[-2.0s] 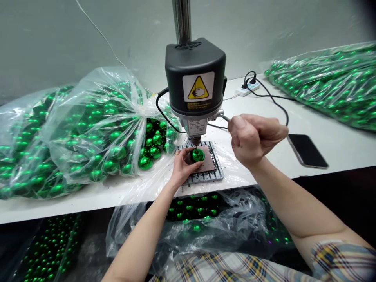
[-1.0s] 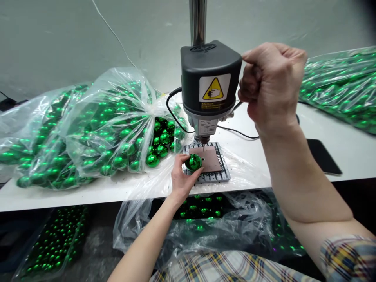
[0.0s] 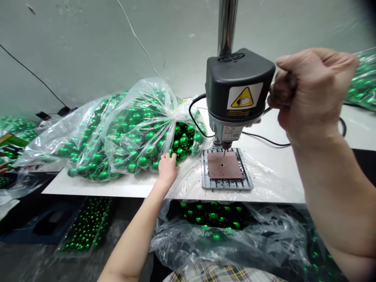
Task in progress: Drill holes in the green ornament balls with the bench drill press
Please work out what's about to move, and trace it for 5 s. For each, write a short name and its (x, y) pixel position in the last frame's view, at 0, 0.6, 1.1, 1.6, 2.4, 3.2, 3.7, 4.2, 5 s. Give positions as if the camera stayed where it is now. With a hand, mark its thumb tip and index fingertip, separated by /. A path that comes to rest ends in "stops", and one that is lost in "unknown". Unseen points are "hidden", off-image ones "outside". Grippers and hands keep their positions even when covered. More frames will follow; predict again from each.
drill press feed lever: (266, 110) (267, 110) (269, 110) (270, 109) (266, 120) (266, 125) (265, 113) (267, 112) (272, 112)
green ornament ball: (172, 159) (200, 160) (216, 158) (224, 160) (224, 160) (224, 160) (217, 225) hidden hidden
green ornament ball: hidden hidden (182, 153) (182, 153) (182, 153) (182, 153) (182, 153) (177, 147) (220, 156)
left hand: (176, 166)/(176, 159) (198, 158)/(196, 152) (221, 165)/(211, 153) (228, 167)/(224, 153) (229, 168)/(223, 152) (230, 167)/(223, 152) (207, 185)/(204, 173) (187, 150)/(183, 142) (225, 160)/(216, 150)
right hand: (277, 70)/(290, 83) (277, 65)/(294, 85) (273, 54)/(297, 81) (277, 55)/(300, 83) (284, 107)/(296, 139) (276, 134)/(292, 158) (277, 63)/(293, 96) (280, 61)/(297, 96) (295, 41)/(295, 91)

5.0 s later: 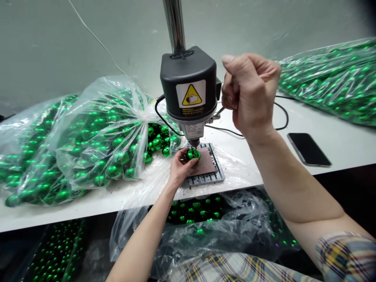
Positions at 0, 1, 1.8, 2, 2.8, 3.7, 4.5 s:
drill press feed lever: (220, 110) (218, 110) (219, 122) (220, 124) (218, 112) stops
green ornament ball: (193, 155) (198, 158) (198, 158) (199, 158) (191, 169) hidden hidden
green ornament ball: (166, 151) (166, 151) (166, 151) (166, 151) (166, 151) (177, 155) (192, 156)
left hand: (198, 158)/(190, 149) (202, 164)/(195, 151) (203, 164)/(195, 151) (203, 164)/(195, 151) (199, 177)/(192, 166) (174, 154)/(170, 147) (197, 159)/(190, 150)
right hand: (223, 43)/(237, 91) (215, 41)/(237, 84) (231, 121)/(249, 143) (228, 130)/(244, 150) (217, 62)/(237, 90) (222, 68)/(235, 93) (221, 50)/(241, 89)

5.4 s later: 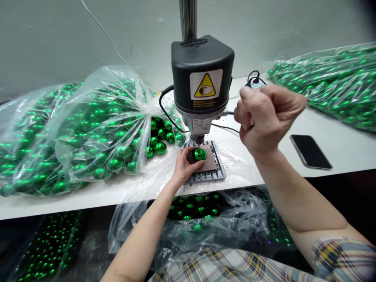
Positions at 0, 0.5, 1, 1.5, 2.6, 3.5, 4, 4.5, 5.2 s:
drill press feed lever: (229, 113) (230, 119) (230, 121) (229, 106) (231, 106) (231, 109) (230, 117) (229, 121) (228, 106)
green ornament ball: (200, 154) (200, 155) (200, 155) (193, 222) hidden hidden hidden hidden hidden
green ornament ball: (160, 148) (160, 148) (160, 148) (160, 148) (191, 154) (201, 154) (200, 155) (201, 154) (185, 229)
left hand: (205, 161)/(197, 148) (204, 161)/(197, 149) (205, 161)/(197, 148) (188, 180)/(184, 172) (194, 154)/(189, 145) (204, 160)/(198, 147) (205, 160)/(198, 147) (205, 160)/(199, 148) (164, 150)/(168, 147)
right hand: (240, 90)/(256, 126) (237, 124)/(253, 146) (234, 136)/(253, 153) (235, 46)/(252, 89) (241, 39)/(258, 86) (244, 70)/(251, 106) (241, 115)/(257, 140) (233, 139)/(253, 157) (234, 48)/(254, 91)

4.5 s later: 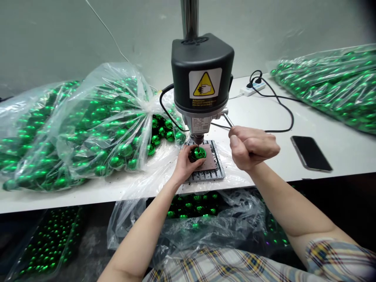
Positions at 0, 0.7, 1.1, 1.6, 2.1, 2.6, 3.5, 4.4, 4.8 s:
drill press feed lever: (228, 121) (228, 106) (228, 105) (229, 106) (230, 107) (230, 106) (229, 108) (229, 115) (229, 103)
green ornament ball: (200, 154) (182, 227) hidden hidden hidden hidden hidden hidden hidden
green ornament ball: hidden (179, 137) (181, 136) (169, 135) (173, 155) (193, 151) (198, 154) (199, 153) (193, 163)
left hand: (204, 159)/(199, 147) (164, 148)/(168, 146) (182, 144)/(182, 134) (173, 133)/(170, 129) (172, 152)/(170, 150) (196, 153)/(187, 145) (203, 159)/(196, 148) (203, 160)/(196, 148) (201, 170)/(195, 161)
right hand: (232, 139)/(251, 158) (234, 47)/(254, 91) (235, 48)/(256, 90) (237, 42)/(253, 88) (243, 37)/(254, 89) (241, 36)/(251, 86) (239, 57)/(253, 98) (241, 118)/(253, 144) (236, 54)/(252, 78)

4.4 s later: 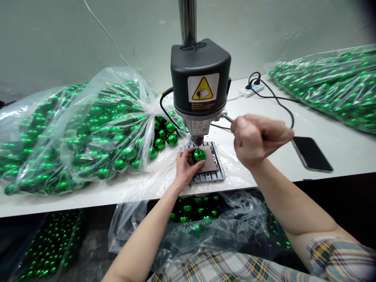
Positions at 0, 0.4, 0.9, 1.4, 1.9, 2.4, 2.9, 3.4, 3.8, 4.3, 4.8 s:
drill press feed lever: (228, 118) (228, 107) (228, 108) (228, 108) (231, 106) (230, 108) (231, 108) (231, 107) (230, 107) (229, 113) (229, 119)
green ornament ball: (199, 155) (194, 165) hidden hidden hidden hidden hidden hidden hidden hidden hidden
green ornament ball: hidden hidden hidden (162, 144) (182, 152) (190, 152) (196, 152) (199, 156) stops
left hand: (203, 162)/(196, 150) (201, 172)/(195, 163) (163, 147)/(167, 142) (166, 142)/(164, 138) (177, 147)/(177, 145) (192, 153)/(184, 146) (201, 158)/(193, 148) (204, 159)/(196, 150) stops
right hand: (239, 121)/(251, 146) (233, 60)/(249, 82) (231, 46)/(247, 84) (230, 45)/(244, 84) (232, 37)/(248, 84) (231, 47)/(249, 81) (230, 49)/(249, 81) (234, 52)/(251, 84) (233, 50)/(252, 85) (235, 73)/(252, 110) (238, 122)/(253, 145)

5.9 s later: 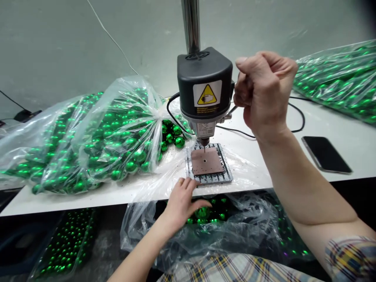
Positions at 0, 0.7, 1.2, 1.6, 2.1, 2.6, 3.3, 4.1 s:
drill press feed lever: (232, 110) (232, 109) (234, 110) (233, 110) (233, 110) (233, 110) (232, 111) (232, 122)
green ornament ball: (179, 143) (178, 145) (194, 154) (200, 152) (191, 156) (200, 154) (205, 157) (206, 157)
left hand: (203, 192)/(199, 182) (177, 143)/(176, 136) (198, 156)/(191, 148) (205, 152)/(198, 147) (193, 157)/(187, 148) (205, 157)/(198, 147) (210, 163)/(203, 150) (211, 163)/(203, 150)
right hand: (232, 59)/(254, 88) (233, 51)/(251, 89) (236, 60)/(253, 86) (236, 58)/(254, 86) (237, 58)/(255, 85) (235, 58)/(255, 86) (239, 62)/(255, 91) (239, 126)/(255, 147)

